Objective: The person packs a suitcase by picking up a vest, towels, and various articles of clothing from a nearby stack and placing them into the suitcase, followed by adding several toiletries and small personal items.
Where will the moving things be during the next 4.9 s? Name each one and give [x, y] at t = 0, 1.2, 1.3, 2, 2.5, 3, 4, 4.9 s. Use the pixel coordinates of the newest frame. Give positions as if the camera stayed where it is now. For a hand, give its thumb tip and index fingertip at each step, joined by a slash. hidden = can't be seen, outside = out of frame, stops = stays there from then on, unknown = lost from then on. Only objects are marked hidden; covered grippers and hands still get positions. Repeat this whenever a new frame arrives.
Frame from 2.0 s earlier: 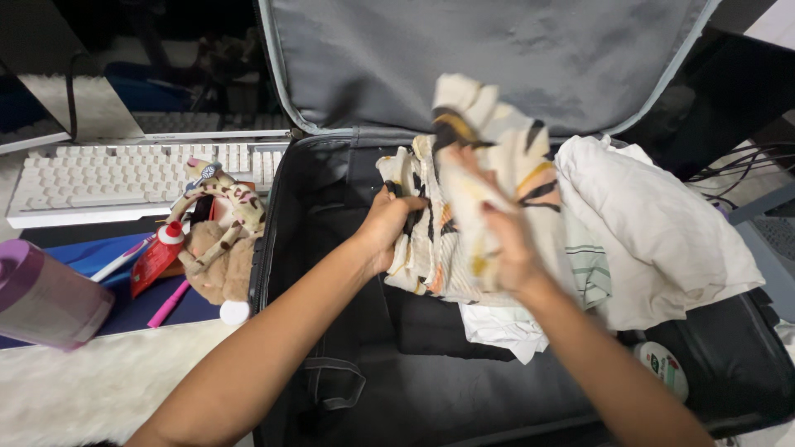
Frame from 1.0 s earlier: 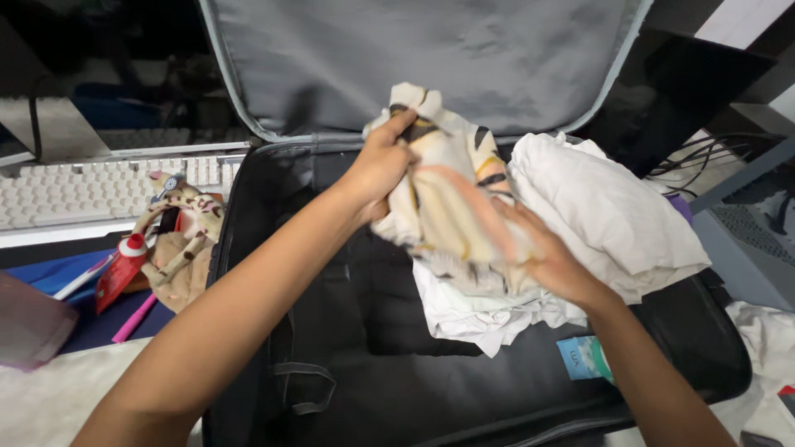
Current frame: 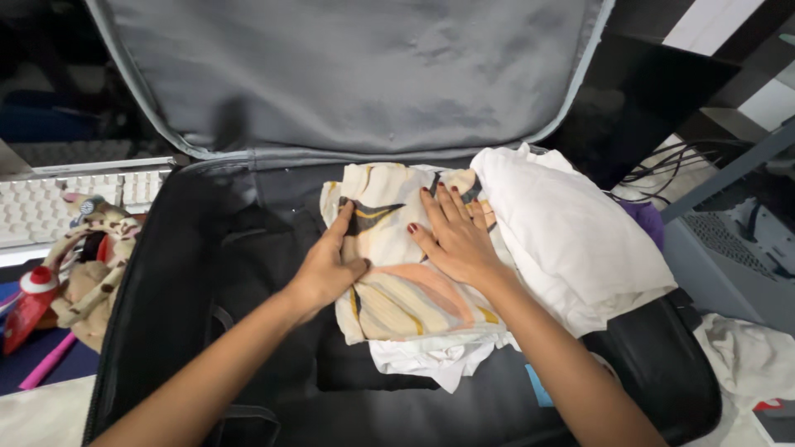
cream leaf-patterned cloth: [412, 252] [417, 255] [415, 256] [422, 266] [505, 250] [451, 251] [266, 302] [267, 295]
left hand: [366, 264]/[348, 203] [359, 245]/[345, 200] [352, 248]/[337, 200] [368, 249]/[354, 239] [415, 228]/[411, 208] [407, 215]/[432, 225] [235, 267]/[231, 252] [250, 340]/[245, 332]
right hand: [414, 230]/[427, 190] [364, 327]/[346, 253] [378, 317]/[343, 268] [494, 256]/[506, 219] [558, 244]/[542, 187] [419, 307]/[421, 216] [287, 297]/[297, 236] [276, 300]/[279, 253]

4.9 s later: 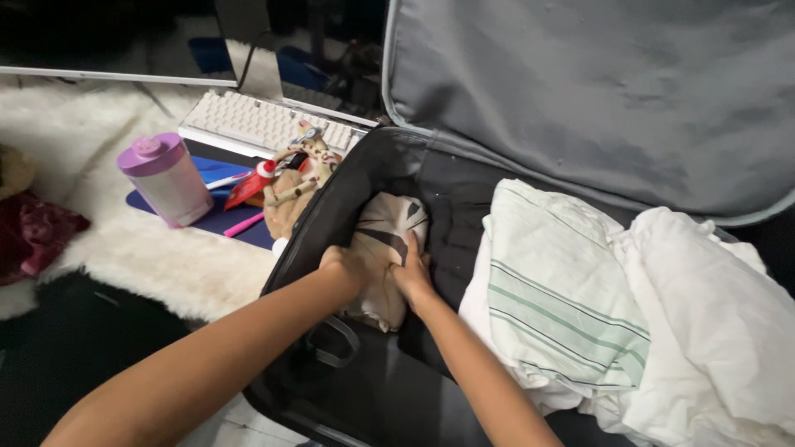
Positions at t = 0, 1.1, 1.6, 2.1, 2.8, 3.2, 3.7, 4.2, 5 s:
cream leaf-patterned cloth: [389, 255] [390, 256] [399, 257] [391, 255] hidden hidden hidden hidden [384, 282]
tan garment with white embroidery: hidden hidden hidden hidden outside outside outside outside [164, 90]
left hand: [363, 282]/[360, 274] [365, 333]/[364, 315] [377, 324]/[382, 308] [384, 287]/[391, 257] [40, 144]/[63, 130] outside outside outside [275, 59]/[338, 46]
right hand: [394, 262]/[413, 226] [378, 263]/[389, 225] [380, 299]/[389, 240] [378, 299]/[381, 237] [123, 198]/[118, 169] [17, 238]/[25, 216] [70, 225]/[82, 207] [143, 38]/[118, 52] [388, 43]/[347, 42]

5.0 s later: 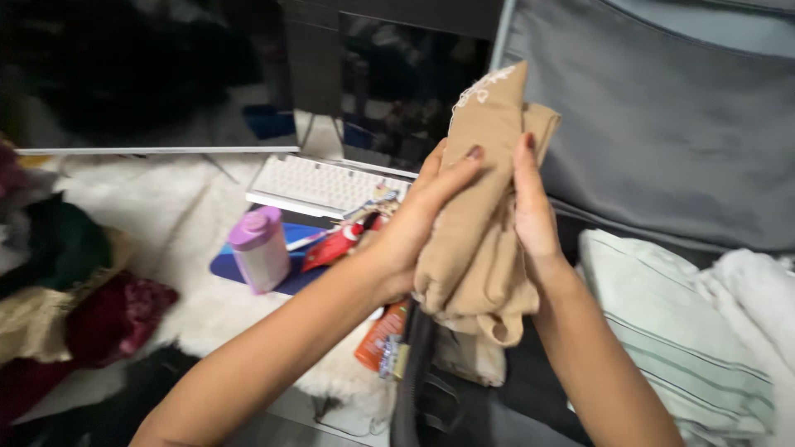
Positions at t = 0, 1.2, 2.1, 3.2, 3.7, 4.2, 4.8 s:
tan garment with white embroidery: [482, 211] [770, 311] [654, 291] outside [707, 328] [754, 327] [786, 348]
left hand: [470, 163]/[479, 139] [556, 190]/[590, 193] [578, 195]/[605, 210] outside/[785, 194] [629, 270]/[660, 283] [615, 265]/[651, 279] [604, 267]/[636, 277]
right hand: [535, 139]/[479, 133] outside [682, 304]/[695, 269] outside [636, 333]/[647, 272] outside outside

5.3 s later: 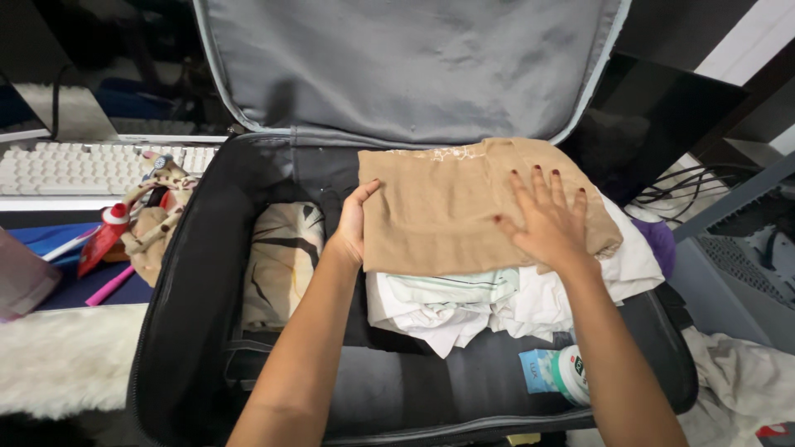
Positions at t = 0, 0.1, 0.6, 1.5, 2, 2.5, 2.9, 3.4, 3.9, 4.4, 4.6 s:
tan garment with white embroidery: [478, 207] [480, 206] [445, 204] [415, 202] [398, 203] [303, 193] [288, 237] [302, 197] [324, 179] [355, 166] [355, 167]
left hand: [379, 180]/[409, 183] [379, 181]/[410, 182] [360, 174]/[404, 176] [378, 183]/[410, 187] [364, 171]/[395, 176] [265, 167]/[297, 170] [268, 209]/[249, 202] [340, 191]/[320, 138] [259, 199]/[259, 187] [288, 254]/[283, 235] [298, 261]/[294, 226]
right hand: [498, 223]/[515, 174] [520, 202]/[527, 163] [371, 203]/[388, 171] [428, 180]/[423, 156] [401, 203]/[382, 159] [336, 197]/[364, 159] [314, 232]/[335, 202] [335, 159]/[319, 167] [347, 151]/[331, 151] [384, 144]/[363, 139] [382, 144]/[361, 139]

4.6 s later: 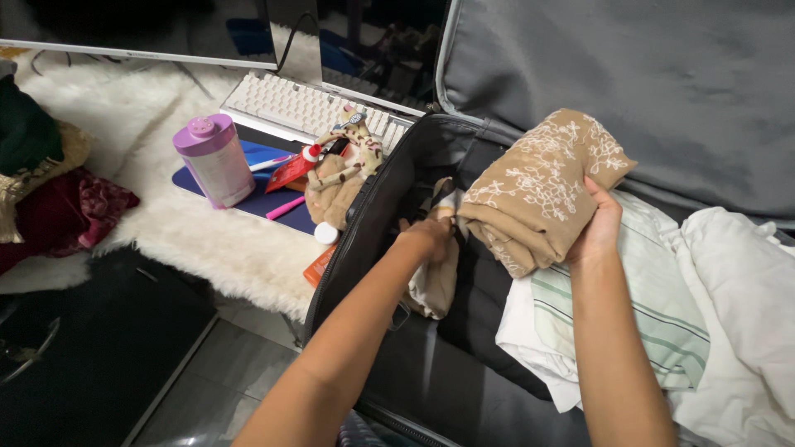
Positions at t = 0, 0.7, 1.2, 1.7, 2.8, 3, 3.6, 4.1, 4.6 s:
cream leaf-patterned cloth: [432, 258] [429, 260] [423, 275] [414, 298] [414, 298] hidden hidden hidden hidden
tan garment with white embroidery: [542, 190] [522, 197] [436, 242] [459, 217] [437, 238] [440, 248] [441, 242] [436, 235] [441, 233]
left hand: [438, 257]/[445, 223] [417, 266]/[403, 249] [448, 178]/[437, 186] [451, 181]/[452, 189] [431, 219]/[422, 200] [426, 232]/[411, 216] [412, 268]/[412, 258] [365, 339]/[369, 319] [375, 366]/[364, 331]
right hand: [587, 178]/[562, 164] [562, 168]/[544, 162] [453, 194]/[460, 163] [484, 206]/[485, 197] [418, 216]/[435, 203] [417, 234]/[433, 214] [427, 273]/[429, 234] [414, 298]/[389, 273] [412, 290]/[390, 271]

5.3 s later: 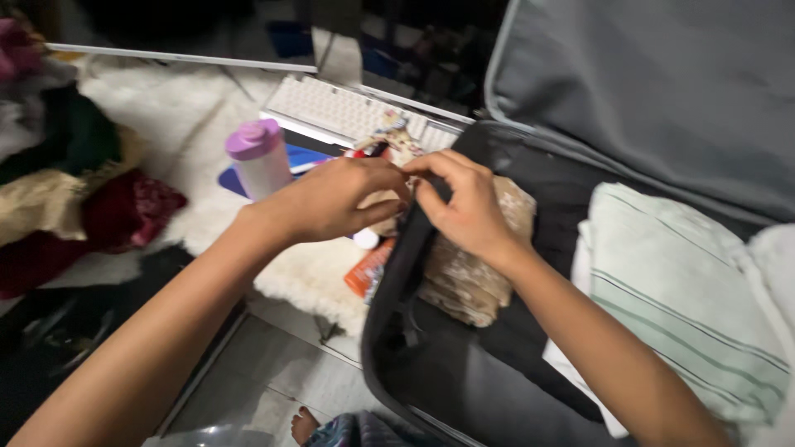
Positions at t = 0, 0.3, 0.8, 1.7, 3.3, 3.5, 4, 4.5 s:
brown houndstooth scarf: hidden outside outside outside [557, 215] [570, 204] [553, 103] outside
left hand: [396, 212]/[401, 199] [206, 187]/[207, 176] outside outside [508, 170]/[543, 191] [499, 163]/[541, 183] outside outside
right hand: [420, 187]/[407, 169] [240, 199]/[227, 170] [119, 211]/[107, 184] [121, 77]/[185, 5] [545, 196]/[537, 175] [525, 236]/[537, 183] [595, 247]/[573, 223] [669, 112]/[615, 100]

